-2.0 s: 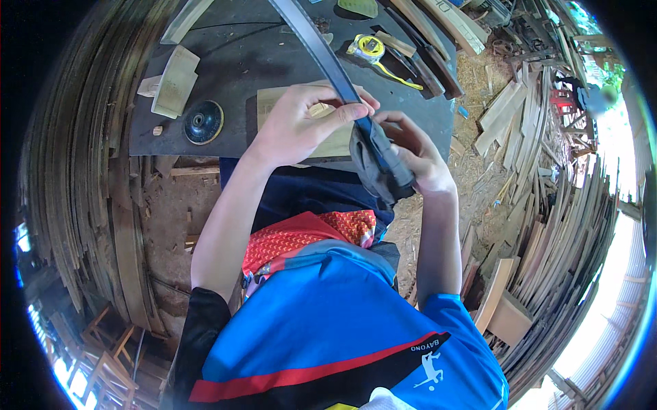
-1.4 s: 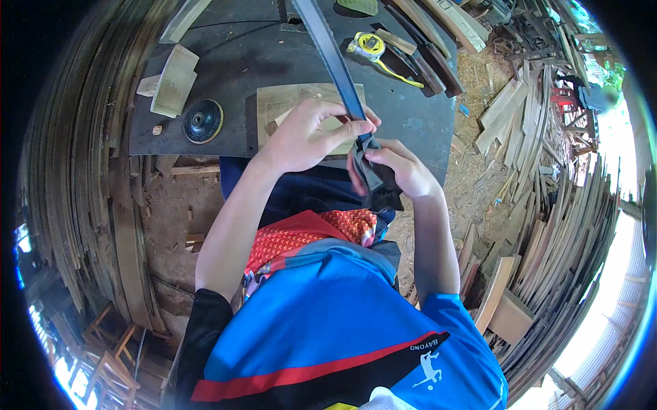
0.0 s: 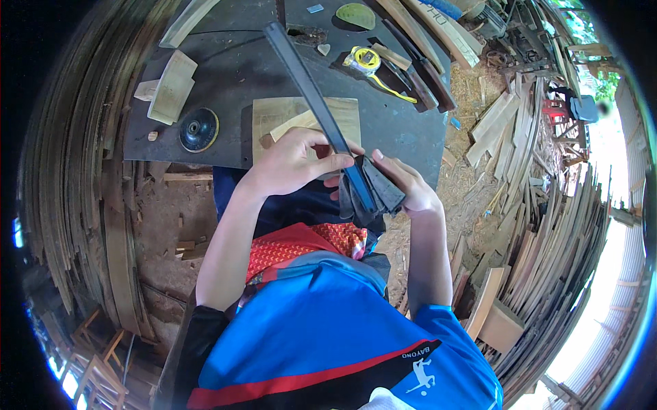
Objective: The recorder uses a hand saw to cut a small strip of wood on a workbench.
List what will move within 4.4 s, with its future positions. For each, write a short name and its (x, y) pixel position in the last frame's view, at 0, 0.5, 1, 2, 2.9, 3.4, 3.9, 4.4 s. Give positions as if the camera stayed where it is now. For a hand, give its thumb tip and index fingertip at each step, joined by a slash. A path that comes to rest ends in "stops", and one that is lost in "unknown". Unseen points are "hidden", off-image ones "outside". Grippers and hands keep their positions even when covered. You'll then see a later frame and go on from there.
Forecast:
metal hand saw blade: (319, 111) (323, 115) (338, 111) (369, 113) (363, 107) (364, 109) (366, 111) (368, 115)
dark cloth handle wrap: (372, 192) (360, 223) (345, 219) (377, 195) (371, 192) (366, 169) (375, 179) (375, 184)
small wood strip: (293, 126) (293, 126) (293, 126) (357, 114) (356, 104) (356, 103) (359, 103) (360, 107)
left hand: (352, 164)/(358, 154) (348, 176)/(351, 172) (342, 187)/(347, 169) (354, 121)/(353, 103) (349, 83)/(333, 89) (347, 87)/(338, 89) (354, 86)/(341, 92) (356, 89)/(346, 93)
right hand: (374, 151)/(351, 162) (349, 186)/(330, 192) (321, 190)/(322, 192) (377, 155)/(381, 162) (368, 143)/(371, 150) stops

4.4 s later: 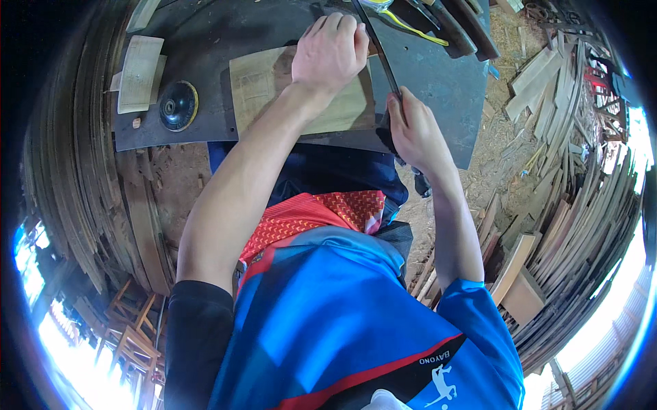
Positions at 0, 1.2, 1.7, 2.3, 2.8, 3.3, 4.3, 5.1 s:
metal hand saw blade: (383, 59) (381, 49) (396, 63) (415, 68) (426, 80) (427, 57) (376, 27) (376, 31)
dark cloth handle wrap: (394, 146) (391, 142) (422, 154) (435, 183) (441, 209) (431, 175) (393, 110) (390, 109)
small wood strip: (370, 49) (366, 50) (368, 51) (343, 22) (344, 33) (366, 44) stops
left hand: (365, 27)/(352, 33) (371, 59)/(358, 45) (377, 59)/(361, 43) (348, 19)/(325, 20) (362, 34)/(344, 26) (368, 52)/(360, 31) (368, 55)/(361, 35) (369, 54)/(360, 37)
right hand: (390, 95)/(395, 106) (391, 95)/(396, 107) (411, 104)/(413, 117) (429, 134)/(430, 147) (438, 154)/(430, 183) (426, 119)/(422, 135) (386, 61)/(392, 72) (383, 60)/(389, 69)

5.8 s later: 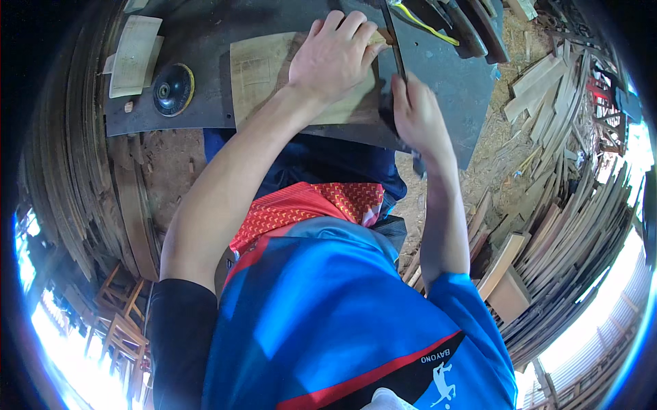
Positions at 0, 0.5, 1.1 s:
metal hand saw blade: (393, 39) (397, 52) (393, 41)
dark cloth handle wrap: (396, 125) (398, 148) (395, 127)
right hand: (396, 80)/(398, 89) (400, 96)/(400, 103) (395, 80)/(396, 90)

